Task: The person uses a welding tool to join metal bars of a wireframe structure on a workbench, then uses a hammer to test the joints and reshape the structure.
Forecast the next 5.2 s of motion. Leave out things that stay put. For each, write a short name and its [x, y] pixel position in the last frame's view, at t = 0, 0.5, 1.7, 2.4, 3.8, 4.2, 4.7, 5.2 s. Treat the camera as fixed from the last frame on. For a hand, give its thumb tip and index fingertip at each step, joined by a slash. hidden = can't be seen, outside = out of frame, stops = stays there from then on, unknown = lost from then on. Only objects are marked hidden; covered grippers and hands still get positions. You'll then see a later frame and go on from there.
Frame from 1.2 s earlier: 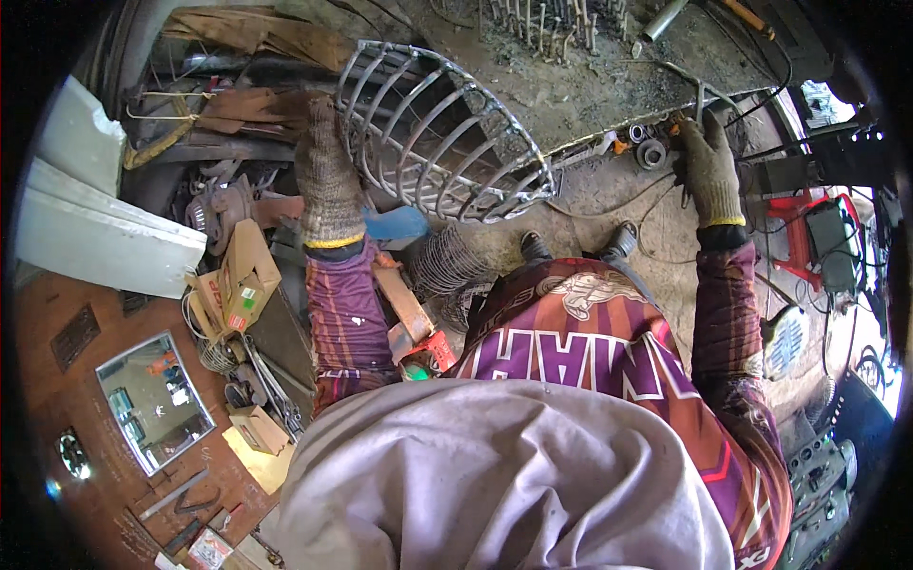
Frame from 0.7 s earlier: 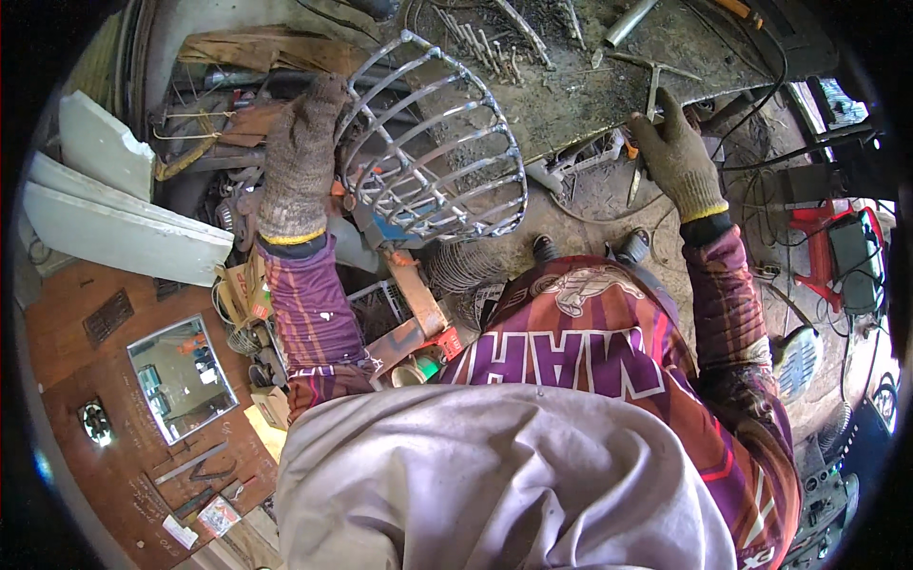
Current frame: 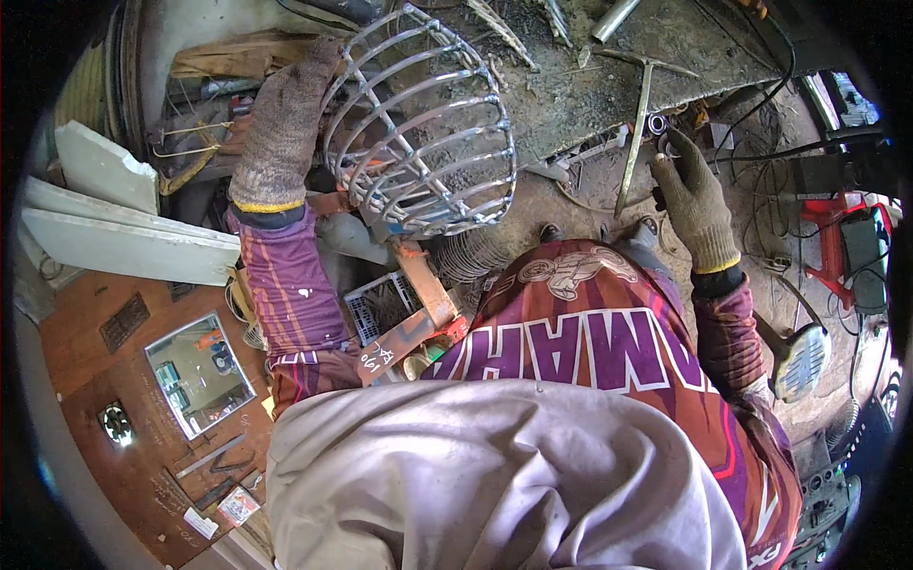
curved metal wireframe cage: [419, 124] [438, 133] [445, 145] [489, 146] [456, 129] [469, 155] [487, 156] [485, 160]
welding electrode holder with rod: hidden hidden hidden hidden [752, 281] [694, 289] [622, 267] [610, 259]
left hand: [315, 86]/[323, 49] [345, 77]/[350, 54] [358, 72]/[366, 60] [403, 60]/[402, 77] [447, 58]/[456, 45] [462, 84]/[462, 82] [458, 83]/[470, 71] [479, 76]/[472, 72]
right hand: [659, 159]/[668, 136] [683, 161]/[690, 142] unknown

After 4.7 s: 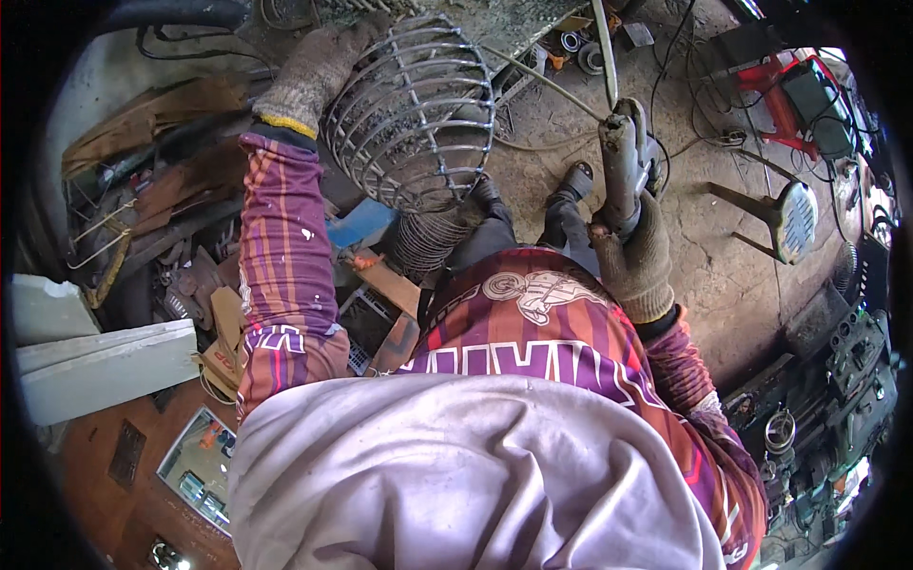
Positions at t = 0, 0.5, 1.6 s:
welding electrode holder with rod: [622, 168] [606, 165] [602, 160]
left hand: [352, 47]/[360, 32] [375, 23]/[362, 30] [363, 34]/[365, 25]

